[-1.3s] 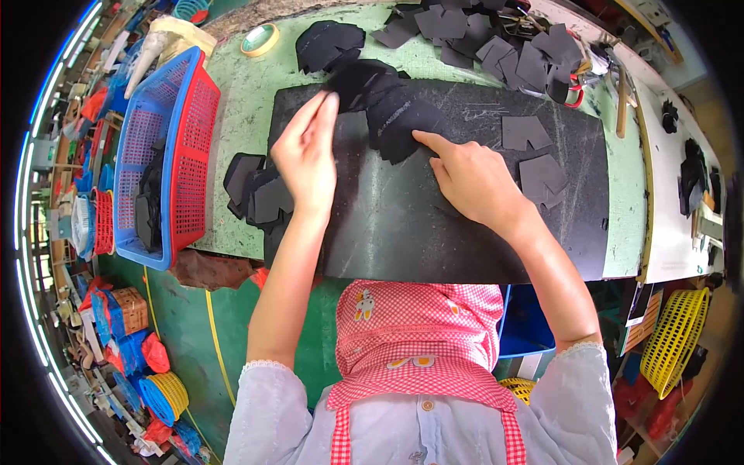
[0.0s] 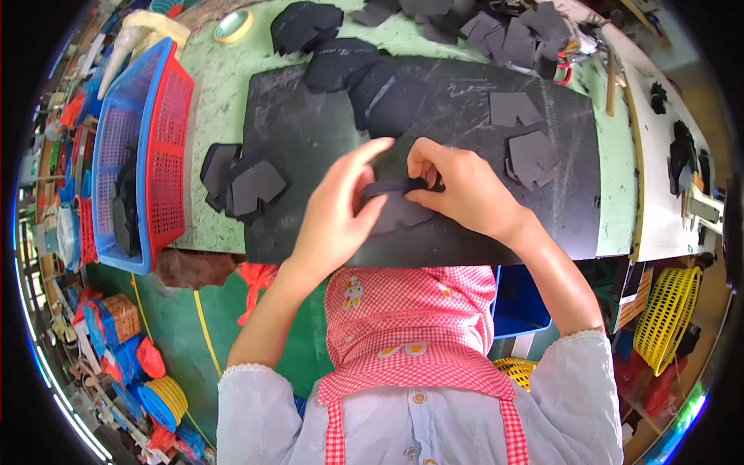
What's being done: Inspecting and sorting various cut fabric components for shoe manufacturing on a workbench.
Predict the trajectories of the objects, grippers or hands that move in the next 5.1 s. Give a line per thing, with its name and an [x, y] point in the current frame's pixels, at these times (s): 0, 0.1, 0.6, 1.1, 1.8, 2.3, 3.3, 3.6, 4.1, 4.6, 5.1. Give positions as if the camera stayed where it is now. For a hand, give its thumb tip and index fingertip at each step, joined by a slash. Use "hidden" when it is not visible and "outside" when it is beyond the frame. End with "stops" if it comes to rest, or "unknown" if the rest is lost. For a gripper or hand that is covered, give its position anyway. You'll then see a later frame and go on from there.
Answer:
black notched fabric piece: [393, 187] [297, 157] [258, 153] [258, 153] [258, 153] hidden hidden hidden hidden hidden hidden
gray notched reinforcement piece: [398, 213] [308, 185] [235, 188] stops
black notched fabric piece: [398, 106] [398, 106] [411, 91] [412, 180] [387, 181] [328, 160] [255, 153] stops
gray notched reinforcement piece: [514, 109] [505, 110] [468, 115] [430, 119] [396, 210] [337, 187] [269, 174] stops
black notched fabric piece: hidden hidden hidden [394, 104] [394, 104] [394, 104] [387, 68] [364, 79] [400, 231] [400, 231] [393, 213]
gray notched reinforcement piece: hidden hidden [541, 151] [541, 151] [541, 151] [541, 151] [510, 152] [407, 123] [431, 170] [397, 219] [395, 243]
gray notched reinforcement piece: hidden hidden hidden hidden hidden hidden hidden hidden hidden [480, 256] [466, 267]
left hand: [368, 188]/[374, 138] [291, 180]/[282, 127] [404, 107]/[399, 94] [396, 213]/[399, 191] [379, 218]/[365, 232] [312, 207]/[301, 146] [368, 62]/[364, 62] [343, 64]/[347, 69] [394, 181]/[387, 174] [376, 204]/[375, 213] [384, 242]/[369, 250]
right hand: [426, 176]/[431, 158] [486, 129]/[483, 108] [481, 110]/[476, 98] [439, 118]/[436, 119] [420, 201]/[434, 204] [481, 172]/[472, 148] [520, 154]/[526, 139] [429, 130]/[430, 112] [445, 165]/[435, 142] [439, 218]/[448, 220] [429, 241]/[443, 237]

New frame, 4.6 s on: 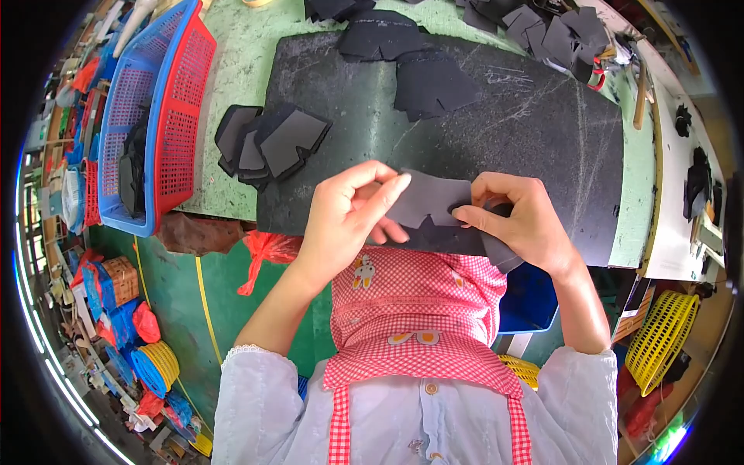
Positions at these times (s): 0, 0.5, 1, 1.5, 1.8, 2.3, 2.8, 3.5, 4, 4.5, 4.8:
black notched fabric piece: [436, 236] [414, 195] [400, 197] [329, 150] [280, 120] [280, 120] [280, 120] [280, 120] [280, 120] hidden hidden
gray notched reinforcement piece: [428, 199] [420, 224] [453, 228] [294, 147] stops
black notched fabric piece: [432, 85] [432, 85] [432, 85] [432, 85] [451, 77] [434, 165] [427, 147] [418, 143] [436, 143] [272, 94] [272, 94]
gray notched reinforcement piece: [500, 248] [480, 259] [494, 245] [533, 199] [517, 191] [485, 159] [485, 190] [420, 175] [432, 177] [276, 115] [276, 115]
black notched fabric piece: hidden hidden hidden hidden hidden [445, 86] [445, 86] [445, 86] [445, 86] [457, 76] [422, 44]
gray notched reinforcement piece: hidden hidden hidden hidden hidden hidden hidden [476, 204] [492, 190] [509, 174] [482, 176]
left hand: [399, 183]/[397, 193] [401, 224]/[385, 231] [441, 261]/[456, 204] [380, 142]/[388, 99] [445, 100]/[448, 87] [439, 207]/[433, 179] [450, 193]/[441, 192] [396, 177]/[380, 186] [405, 172]/[422, 126] [449, 117]/[452, 94] [401, 55]/[406, 50]
right hand: [463, 205]/[471, 208] [448, 228]/[461, 225] [465, 208]/[485, 205] [506, 145]/[509, 155] [489, 143]/[484, 134] [464, 110]/[463, 104] [477, 161]/[476, 150] [448, 177]/[456, 185] [444, 169]/[459, 150] [498, 132]/[491, 128] [480, 127]/[471, 105]

